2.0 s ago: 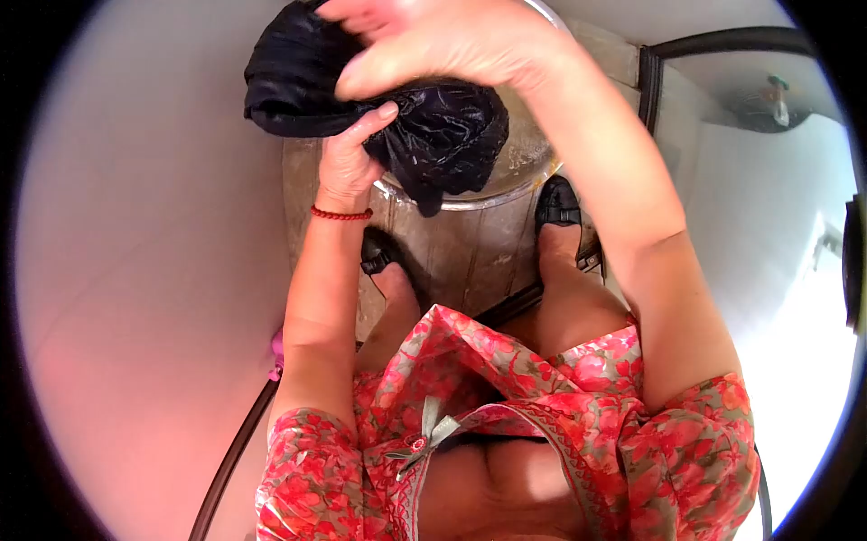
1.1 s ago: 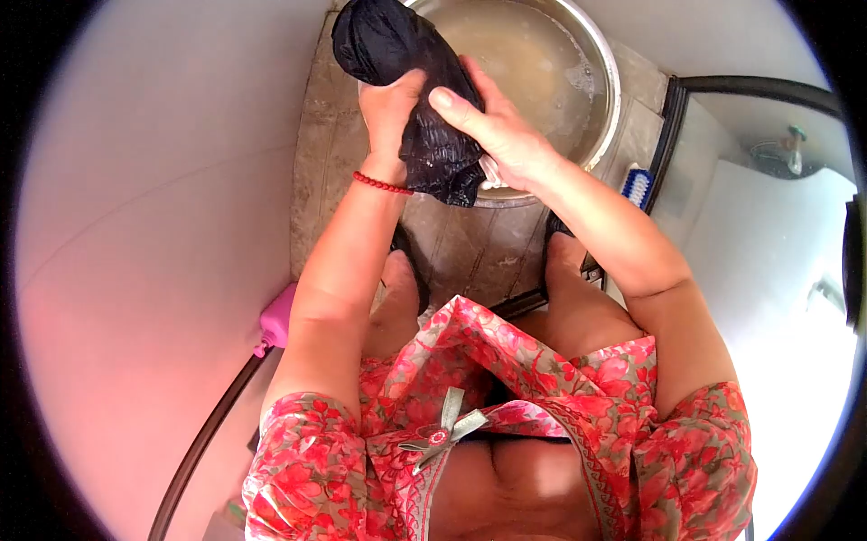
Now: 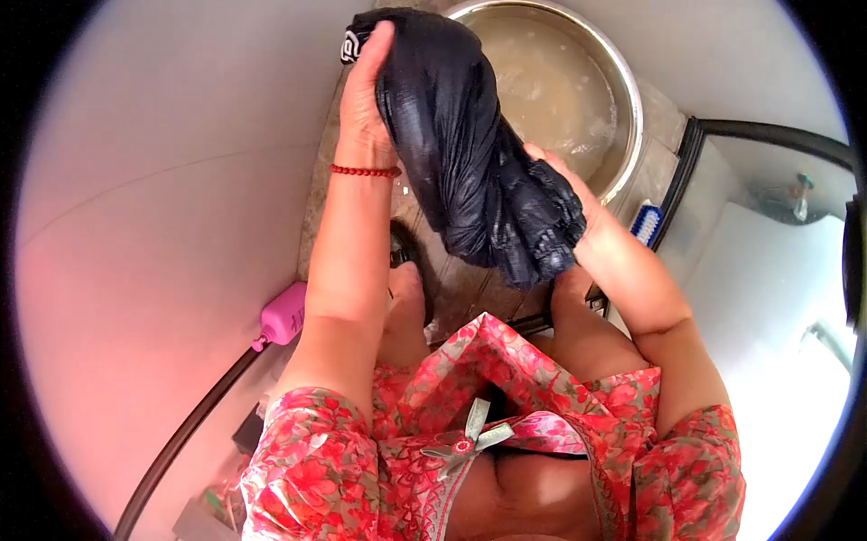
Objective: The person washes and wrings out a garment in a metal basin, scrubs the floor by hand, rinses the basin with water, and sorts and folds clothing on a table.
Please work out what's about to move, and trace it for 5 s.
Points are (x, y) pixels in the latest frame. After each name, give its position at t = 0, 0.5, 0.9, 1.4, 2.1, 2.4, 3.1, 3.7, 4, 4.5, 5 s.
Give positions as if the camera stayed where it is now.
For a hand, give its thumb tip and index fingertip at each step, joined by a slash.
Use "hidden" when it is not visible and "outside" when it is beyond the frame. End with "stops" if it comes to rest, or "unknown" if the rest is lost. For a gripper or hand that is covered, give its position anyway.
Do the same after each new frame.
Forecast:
black garment: (461, 162) (474, 157) (508, 126) (595, 196) (535, 107) (546, 107) (490, 152) (519, 121) (500, 123) (521, 125) (491, 127)
left hand: (354, 21)/(419, 18) (474, 100)/(447, 76) (530, 80)/(494, 40) (606, 159)/(616, 132) (577, 172)/(468, 15) (464, 69)/(457, 55) (501, 112)/(506, 113) (422, 87)/(468, 104) (421, 55)/(453, 45) (458, 77)/(482, 83) (502, 53)/(502, 67)
right hand: (530, 138)/(482, 147) (466, 183)/(486, 153) (547, 95)/(489, 114) (587, 98)/(521, 86) (623, 77)/(599, 65) (631, 76)/(640, 66) (443, 231)/(454, 216) (584, 84)/(566, 78) (587, 94)/(535, 95) (576, 86)/(577, 56) (431, 241)/(445, 185)

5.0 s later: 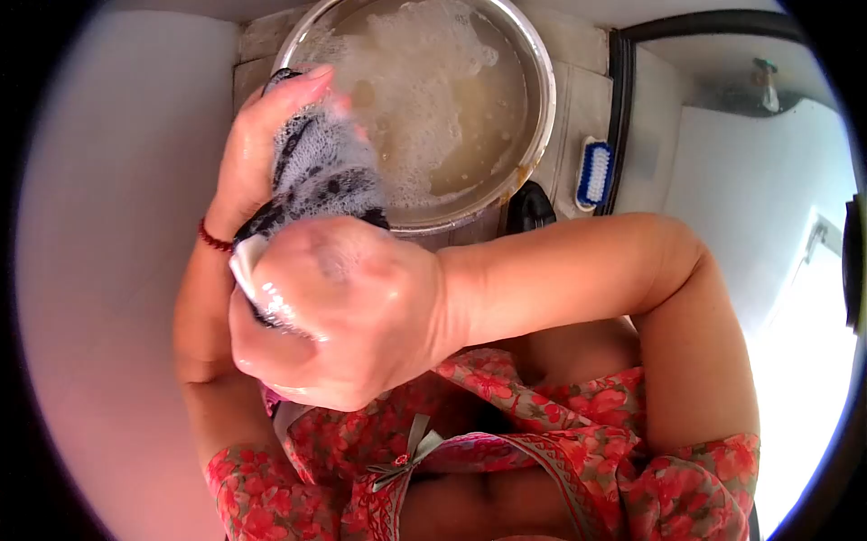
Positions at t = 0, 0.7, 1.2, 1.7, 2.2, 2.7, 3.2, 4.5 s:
black garment: (314, 183) (371, 229) (352, 206) (377, 171) (301, 183) (381, 226) (352, 240) (411, 237)
left hand: (313, 74)/(335, 82) (343, 164)/(369, 162) (266, 190)/(274, 152) (278, 159)/(307, 149) (267, 114)/(285, 117) (389, 179)/(383, 172) (259, 232)/(293, 195) (363, 222)/(368, 213)
right hand: (283, 353)/(265, 297) (362, 196)/(358, 185) (424, 127)/(378, 160) (433, 78)/(418, 81) (265, 364)/(257, 316) (358, 328)/(344, 303) (372, 183)/(375, 175) (387, 189)/(391, 178)

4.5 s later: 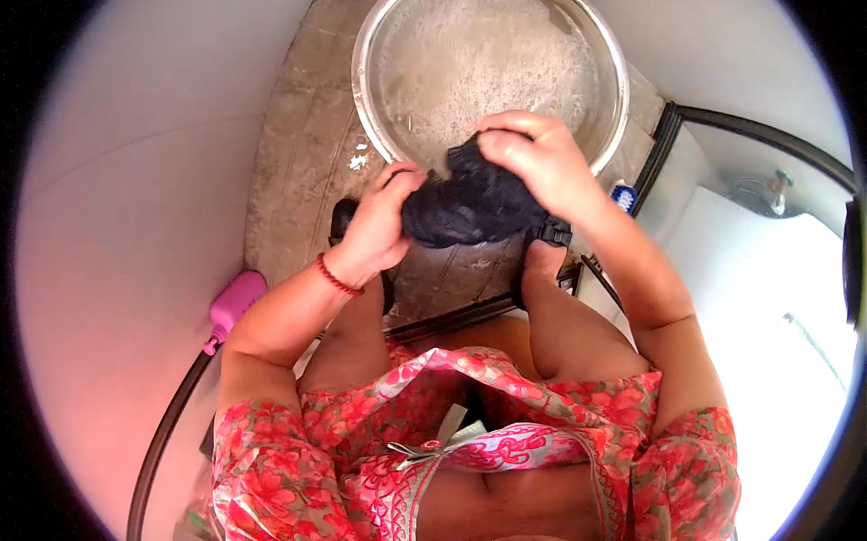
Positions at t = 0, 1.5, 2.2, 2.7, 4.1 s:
black garment: (474, 200) (516, 129) (493, 135) (499, 120) (471, 103)
left hand: (419, 171)/(424, 164) (470, 138)/(466, 88) (459, 154)/(487, 104) (469, 136)/(464, 86) (480, 159)/(480, 126)
right hand: (482, 143)/(480, 134) (515, 112)/(523, 73) (501, 131)/(507, 74) (514, 96)/(525, 59) (511, 139)/(507, 74)

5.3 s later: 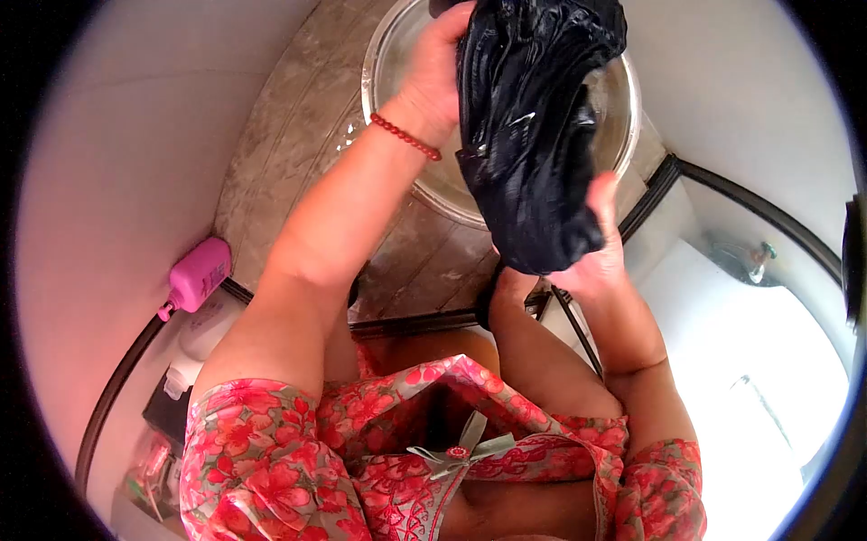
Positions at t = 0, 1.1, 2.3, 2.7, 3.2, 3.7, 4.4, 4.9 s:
black garment: (531, 128) (582, 133) (512, 141) (520, 148) (553, 138) (572, 89) (512, 158) (540, 97)
left hand: (489, 17)/(537, 16) (430, 26)/(471, 37) (482, 56)/(508, 50) (537, 157)/(535, 84) (548, 125)/(552, 93) (470, 8)/(491, 7) (539, 110)/(542, 90) (459, 8)/(511, 22)
right hand: (588, 165)/(516, 129) (657, 163)/(562, 140) (517, 175)/(512, 154) (510, 185)/(524, 167) (591, 127)/(534, 123) (668, 91)/(669, 62) (436, 229)/(449, 219) (631, 80)/(618, 71)

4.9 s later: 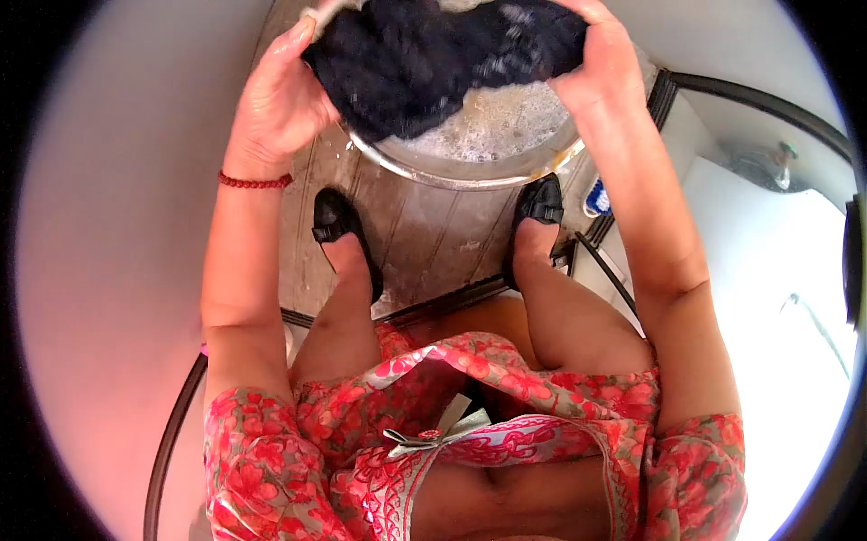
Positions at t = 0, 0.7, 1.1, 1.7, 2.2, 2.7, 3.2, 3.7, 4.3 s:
black garment: (440, 57) (397, 97) (406, 93) (435, 42) (316, 14) (388, 122) (378, 116) (317, 74) (349, 61)
left hand: (297, 18)/outside (290, 49)/(343, 34) (289, 55)/(357, 43) (334, 17)/(416, 11) (298, 23)/(345, 16) (400, 66)/(395, 55) (365, 82)/(372, 84) (264, 33)/(240, 13) (253, 49)/(280, 39)
right hand: outside (487, 65)/(457, 79) (505, 70)/(481, 84) outside (281, 185)/(266, 109) (318, 244)/(318, 220) (377, 200)/(376, 185) (397, 14)/(373, 29) outside

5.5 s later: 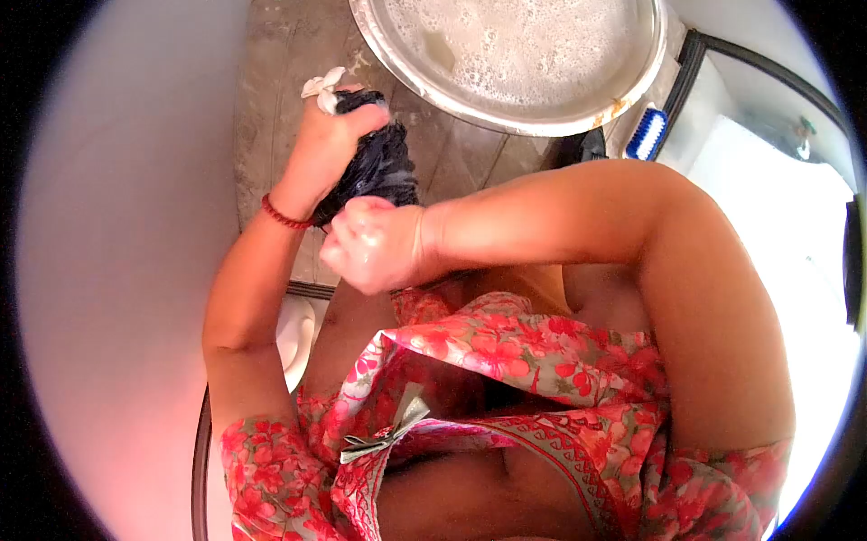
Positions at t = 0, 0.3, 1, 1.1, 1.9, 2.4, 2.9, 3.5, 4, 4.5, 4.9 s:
black garment: (368, 165) (364, 186) (385, 221) (395, 226) (411, 249) (393, 264) (393, 260) (389, 260) (391, 254) (375, 258) (377, 261)
round metal basin: (508, 27) (508, 27) (508, 27) (455, 23) (436, 22) (429, 31) (427, 24) (440, 48) (447, 60) (425, 47) (431, 31)
left hand: (383, 115)/(373, 99) (382, 136)/(375, 131) (315, 175)/(353, 158) (327, 175)/(369, 159) (349, 178)/(373, 196) (321, 188)/(355, 186) (312, 182)/(352, 151) (325, 191)/(356, 191) (356, 194)/(373, 192) (316, 193)/(345, 170) (319, 208)/(351, 163)
right hand: (355, 269)/(346, 245) (402, 263)/(401, 253) (479, 172)/(482, 121) (500, 166)/(486, 137) (490, 171)/(488, 163) (498, 194)/(491, 178) (495, 179)/(495, 168) (477, 201)/(475, 188) (484, 196)/(482, 187) (503, 185)/(498, 169) (529, 166)/(527, 155)

